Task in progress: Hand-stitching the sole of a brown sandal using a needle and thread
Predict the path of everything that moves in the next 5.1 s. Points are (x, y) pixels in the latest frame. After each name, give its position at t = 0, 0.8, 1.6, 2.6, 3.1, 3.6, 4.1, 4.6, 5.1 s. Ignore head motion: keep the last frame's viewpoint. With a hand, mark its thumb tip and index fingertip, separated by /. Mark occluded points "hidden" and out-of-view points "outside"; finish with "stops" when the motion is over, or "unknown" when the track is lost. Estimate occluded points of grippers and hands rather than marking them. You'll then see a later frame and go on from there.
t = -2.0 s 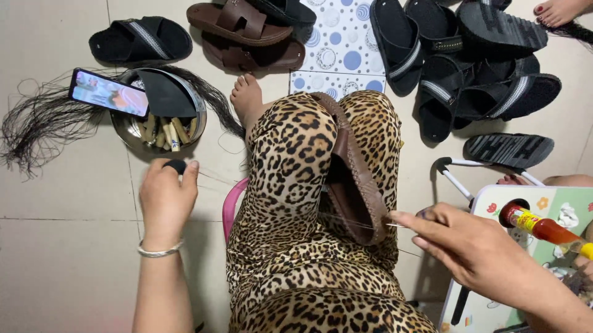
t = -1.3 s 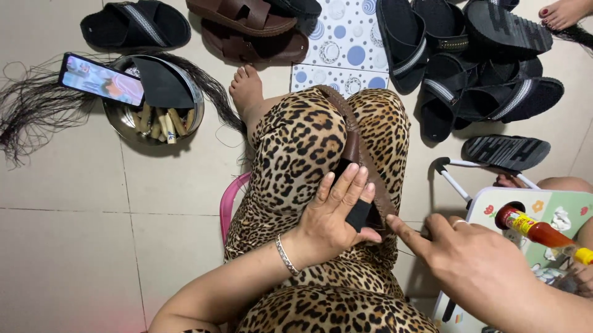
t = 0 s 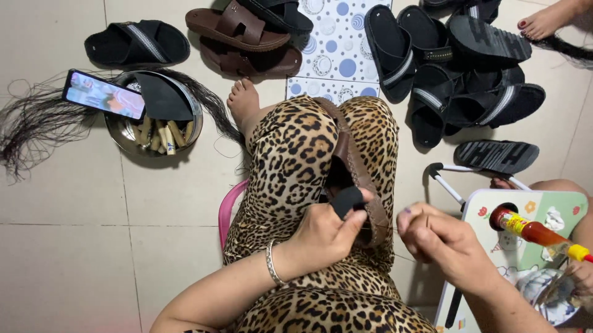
brown sandal: (350, 171) (349, 171) (349, 171) (385, 149) (350, 144) (340, 140) (344, 139) (344, 134) (342, 142)
stitching awl needle: hidden hidden (410, 186) (421, 190) (404, 200) (387, 212) (370, 223) (363, 220) (356, 217)
thin stitching thread: hidden (400, 227) (377, 221) (335, 224) (318, 225) (318, 225) hidden hidden hidden
left hand: (364, 218)/(371, 200) (325, 252)/(309, 256) (231, 142)/(251, 147) (290, 272)/(298, 267) (213, 249)/(229, 248) (192, 206)/(184, 199) (348, 233)/(350, 185) (356, 227)/(355, 188) (349, 251)/(354, 240)
right hand: (412, 237)/(408, 255) (517, 169)/(518, 146) (397, 180)/(385, 204) (406, 186)/(422, 152) (360, 179)/(381, 143) (413, 200)/(409, 171) (391, 238)/(362, 213) (382, 221)/(368, 213) (371, 227)/(364, 204)

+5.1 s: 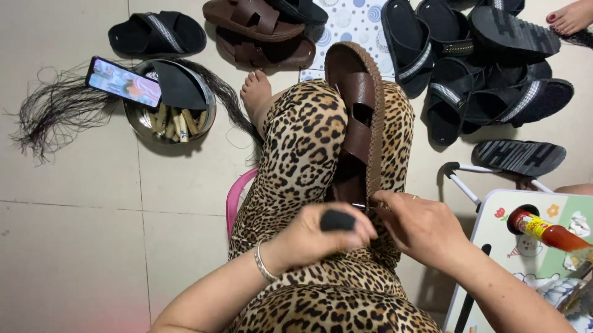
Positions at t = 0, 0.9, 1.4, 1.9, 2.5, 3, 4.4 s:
brown sandal: (358, 130) (358, 130) (359, 134) (359, 134) (336, 140) (339, 162) (346, 157)
stitching awl needle: (369, 207) (410, 215) hidden hidden (389, 224) (341, 234) (354, 227)
thin stitching thread: hidden (388, 213) (424, 229) (442, 208) (358, 221) (325, 238) (320, 226)
left hand: (361, 238)/(366, 227) (365, 204)/(362, 167) (379, 218)/(371, 169) (254, 182)/(260, 184) (339, 222)/(305, 231) (326, 242)/(296, 252) (296, 225)/(296, 220)
right hand: (384, 218)/(377, 194) (423, 212)/(392, 203) (519, 273)/(511, 264) unknown

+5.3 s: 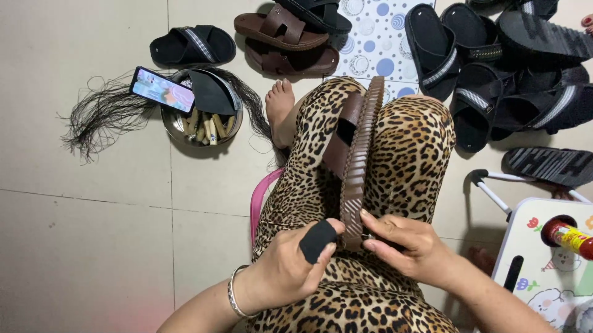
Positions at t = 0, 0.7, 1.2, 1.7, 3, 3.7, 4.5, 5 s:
brown sandal: (355, 162) (350, 162) (354, 154) (351, 156) (351, 157) (355, 154) (352, 167) (370, 159)
stitching awl needle: (369, 237) (393, 241) (408, 236) (424, 231) (389, 237) hidden hidden hidden
left hand: (334, 248)/(338, 227) (353, 245)/(333, 187) (343, 230)/(324, 179) (347, 233)/(322, 171) (349, 234)/(335, 187) (365, 235)/(348, 230) (359, 243)/(346, 189) (374, 249)/(361, 183)
right hand: (369, 246)/(363, 214) (412, 257)/(392, 226) (445, 224)/(431, 230) (431, 238)/(434, 221) (377, 239)/(373, 236) (394, 231)/(386, 232) (368, 235)/(368, 244) (421, 259)/(419, 247)

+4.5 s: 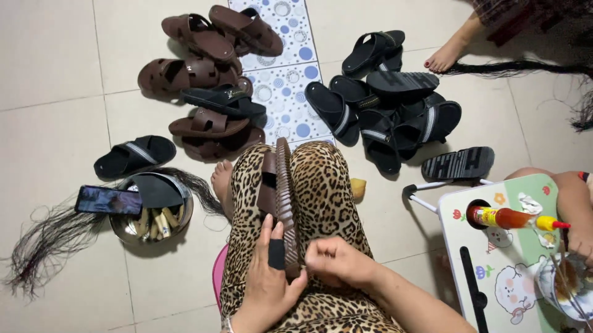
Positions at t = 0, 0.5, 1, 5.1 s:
brown sandal: (281, 205) (290, 199) (289, 198) (294, 194)
left hand: (308, 270)/(278, 223) (321, 269)/(289, 215) (311, 263)/(282, 211) unknown
right hand: (309, 258)/(314, 267) (369, 268)/(365, 259) (357, 287)/(351, 284) unknown

